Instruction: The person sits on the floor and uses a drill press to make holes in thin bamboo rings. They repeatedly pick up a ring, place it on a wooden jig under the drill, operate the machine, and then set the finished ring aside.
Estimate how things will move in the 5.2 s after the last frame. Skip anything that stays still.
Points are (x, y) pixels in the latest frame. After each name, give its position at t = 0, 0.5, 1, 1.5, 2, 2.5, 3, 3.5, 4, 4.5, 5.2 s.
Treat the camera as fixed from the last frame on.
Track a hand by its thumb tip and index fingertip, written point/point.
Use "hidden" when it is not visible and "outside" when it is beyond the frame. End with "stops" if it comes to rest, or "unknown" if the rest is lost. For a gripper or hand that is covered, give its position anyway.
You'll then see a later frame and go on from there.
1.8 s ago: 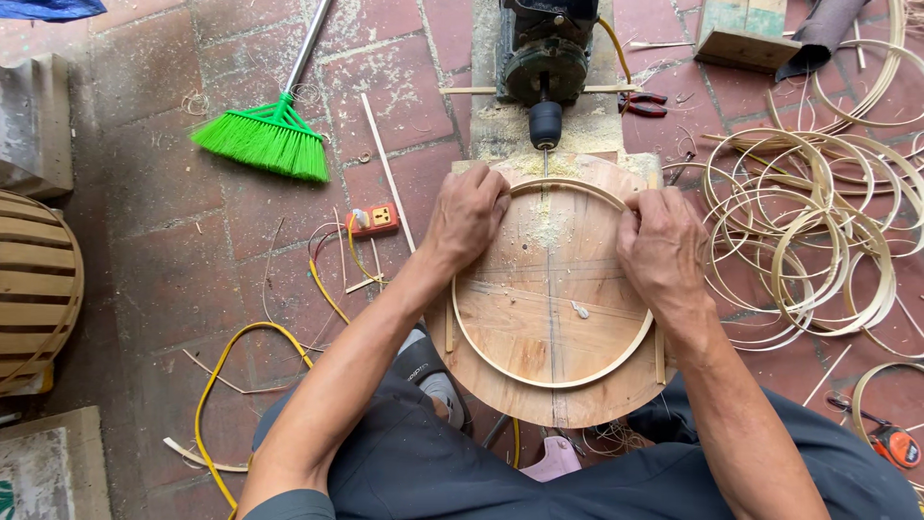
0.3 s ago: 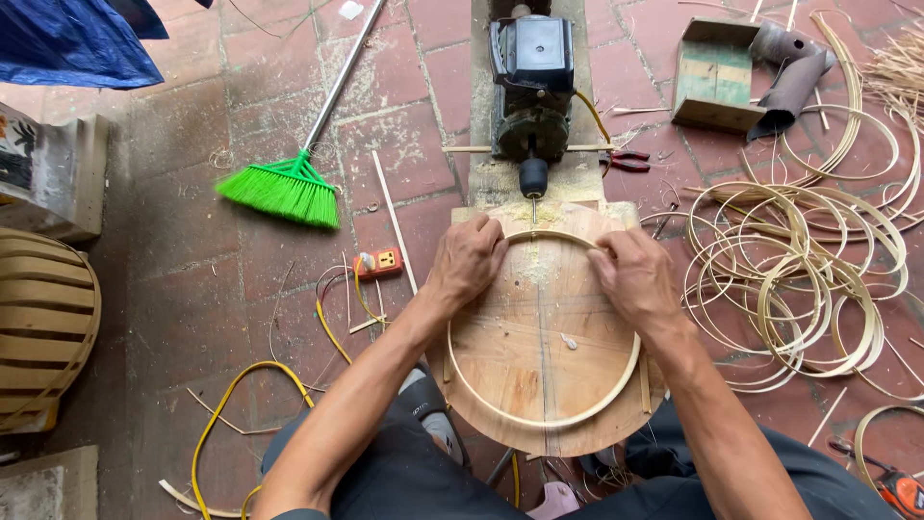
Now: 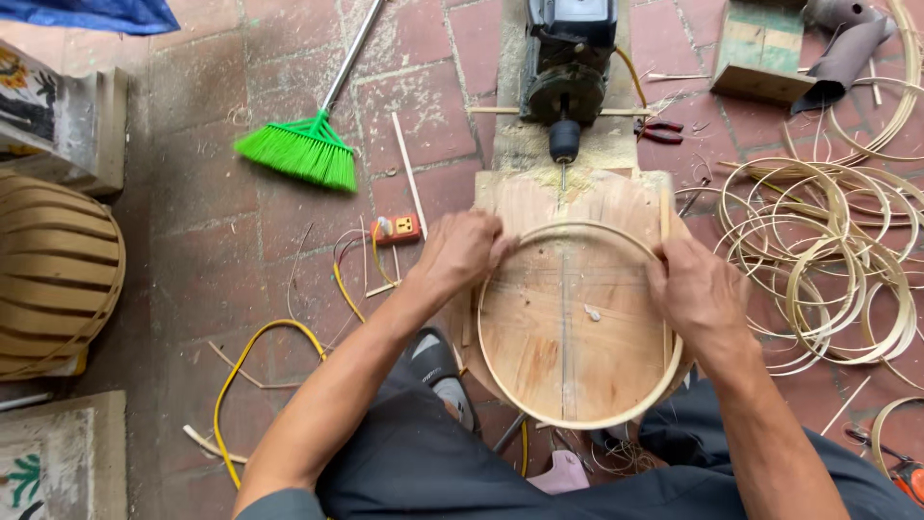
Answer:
thin bamboo ring: (579, 325) (578, 305) (566, 299) (565, 293) (568, 294) (567, 287) (572, 306) (572, 298) stops
left hand: (514, 237)/(495, 233) (533, 217)/(517, 216) (523, 216)/(507, 208) (518, 212)/(503, 208) (520, 210)/(506, 208) (521, 202)/(505, 204) (536, 238)/(523, 213) (524, 231)/(511, 213) (518, 214)/(506, 214) stops
right hand: (642, 260)/(657, 252) (639, 229)/(644, 223) (615, 225)/(623, 214) (626, 228)/(638, 228) (630, 226)/(643, 228) (627, 220)/(638, 224) (639, 242)/(647, 235) (650, 232)/(649, 222) (627, 225)/(639, 230) stops

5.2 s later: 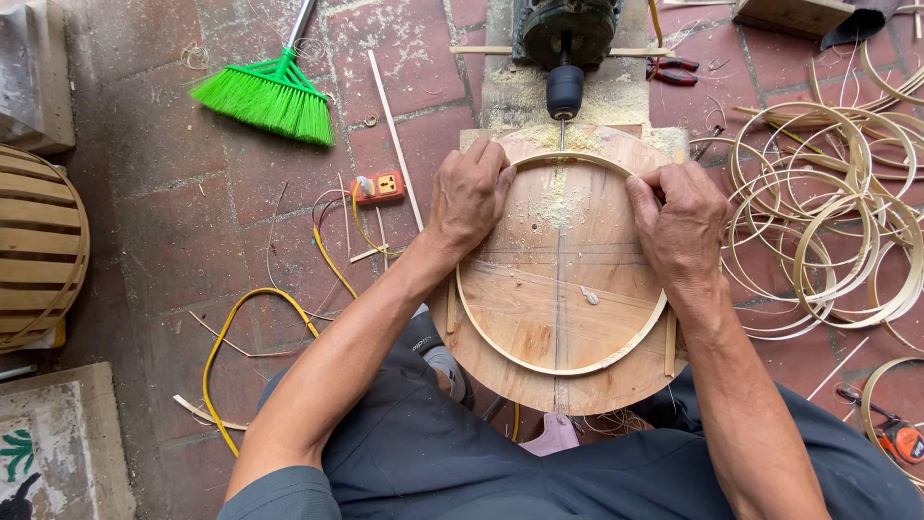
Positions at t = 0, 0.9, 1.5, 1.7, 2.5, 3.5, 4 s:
right hand: (631, 183)/(646, 189) (638, 231)/(669, 195) (631, 192)/(637, 186) (646, 201)/(655, 205) (634, 204)/(653, 219) (637, 201)/(657, 216) (626, 191)/(646, 201)

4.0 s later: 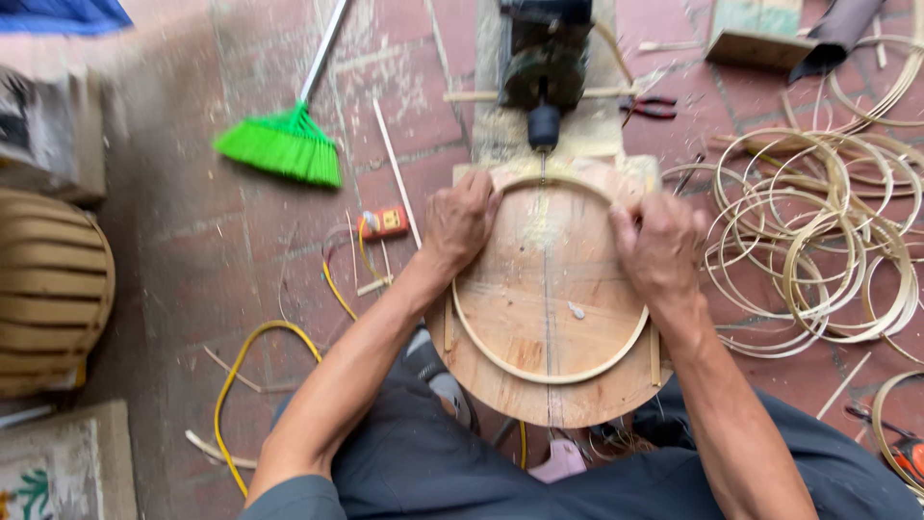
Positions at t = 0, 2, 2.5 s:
thin bamboo ring: (552, 279) hidden (768, 503)
left hand: (501, 198)/(484, 195) (453, 197)/(455, 187) (351, 196)/(352, 196)
right hand: (613, 216)/(632, 224) (700, 409)/(717, 400) (729, 492)/(739, 496)

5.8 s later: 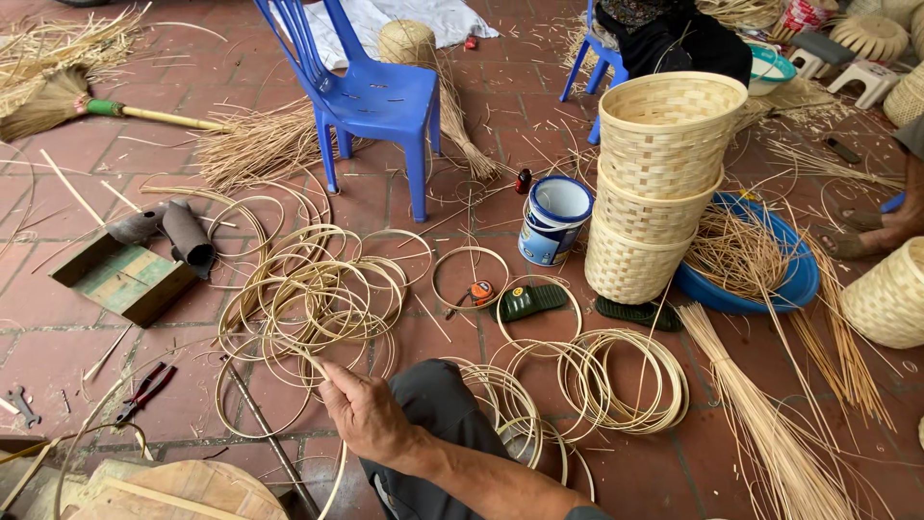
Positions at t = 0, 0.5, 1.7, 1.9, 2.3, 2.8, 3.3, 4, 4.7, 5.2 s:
thin bamboo ring: (202, 455) (174, 457) (270, 512) outside outside outside outside outside outside outside
right hand: (322, 383)/(316, 360) (306, 413)/(304, 377) (237, 422)/(220, 410) (228, 435)/(200, 419) (231, 439)/(216, 432) (217, 453)/(206, 444) (162, 483)/(164, 470) (164, 478)/(174, 465) (225, 457)/(217, 422) (187, 470)/(181, 458)

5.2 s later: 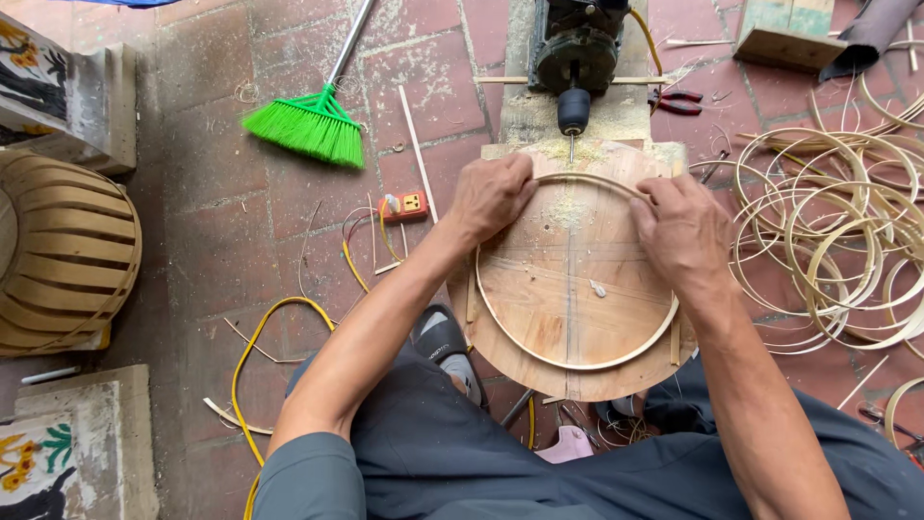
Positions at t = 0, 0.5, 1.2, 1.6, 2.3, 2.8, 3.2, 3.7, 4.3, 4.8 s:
thin bamboo ring: (576, 270) (570, 271) (571, 274) (573, 276) (571, 279) (572, 281) (574, 282) (574, 278) (566, 248) (579, 289)
left hand: (538, 181)/(521, 175) (522, 187)/(507, 182) (523, 193)/(509, 186) (543, 186)/(524, 179) (538, 187)/(521, 183) (538, 188)/(521, 185) (540, 187)/(522, 185) (541, 182)/(522, 182) (548, 152)/(528, 146) (548, 207)/(537, 188)
right hand: (635, 202)/(644, 191) (638, 204)/(652, 206) (634, 205)/(649, 208) (637, 207)/(649, 209) (635, 208)/(650, 214) (635, 210)/(650, 214) (639, 208)/(653, 214) (637, 202)/(651, 207) (625, 177)/(637, 181) (626, 203)/(634, 200)

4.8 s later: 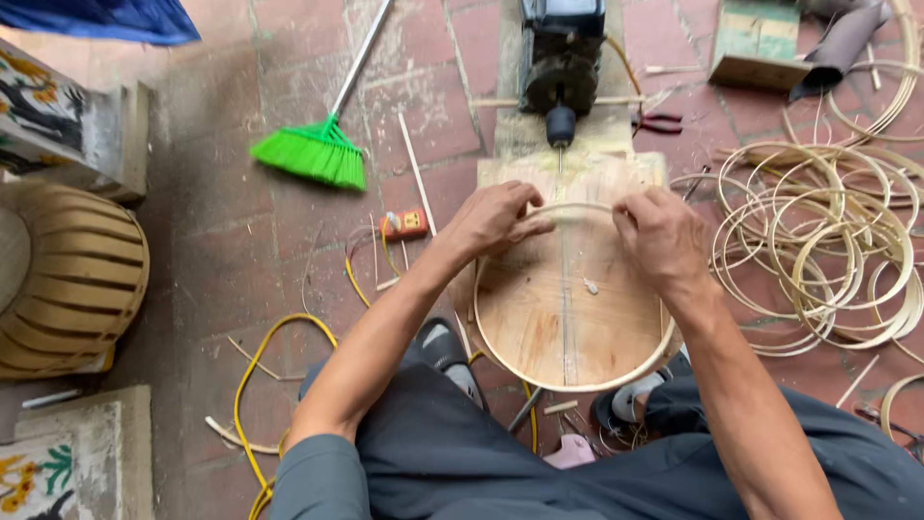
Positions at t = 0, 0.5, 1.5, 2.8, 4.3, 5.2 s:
thin bamboo ring: (575, 296) (569, 284) stops
left hand: (541, 219)/(530, 202) (531, 206)/(514, 204) (523, 204)/(508, 203) (528, 202)/(514, 200) stops
right hand: (615, 213)/(622, 210) (627, 212)/(631, 206) (624, 219)/(635, 219) (631, 216)/(644, 221) (641, 226)/(652, 227) (638, 227)/(652, 233)

